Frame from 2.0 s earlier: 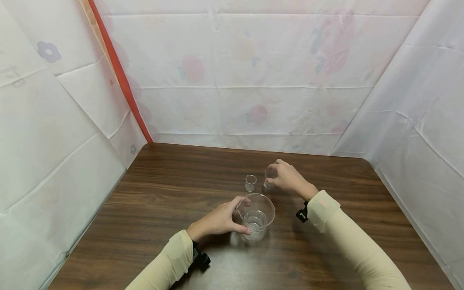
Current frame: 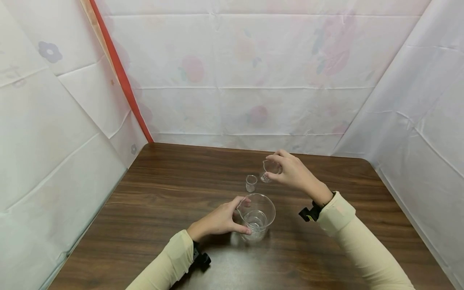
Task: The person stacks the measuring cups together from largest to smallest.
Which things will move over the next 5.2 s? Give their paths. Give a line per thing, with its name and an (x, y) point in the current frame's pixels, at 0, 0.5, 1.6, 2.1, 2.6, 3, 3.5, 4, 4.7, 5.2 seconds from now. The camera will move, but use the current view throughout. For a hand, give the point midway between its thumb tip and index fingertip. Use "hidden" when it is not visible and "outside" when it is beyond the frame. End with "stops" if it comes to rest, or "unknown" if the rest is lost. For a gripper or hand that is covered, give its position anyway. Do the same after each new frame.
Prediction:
small clear glass beaker: (269, 171) (268, 171) (263, 181) (260, 190) (259, 198) (258, 204) (257, 207) (255, 210) (254, 213) (254, 215)
right hand: (260, 168) (259, 168) (251, 182) (249, 190) (248, 196) (247, 204) (246, 210) (244, 212) (245, 216) (245, 218)

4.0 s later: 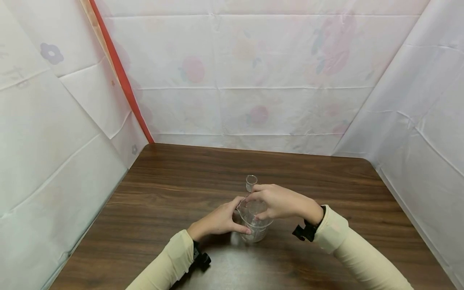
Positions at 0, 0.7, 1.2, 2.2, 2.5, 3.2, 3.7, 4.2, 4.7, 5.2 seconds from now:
small clear glass beaker: (255, 210) (255, 213) (254, 215) (254, 218) stops

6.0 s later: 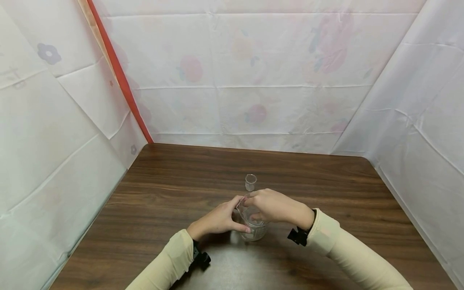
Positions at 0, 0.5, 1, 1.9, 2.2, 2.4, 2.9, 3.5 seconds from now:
right hand: (241, 214) (239, 211) (242, 204) (243, 194) (243, 191) (243, 190) (244, 187) (248, 181)

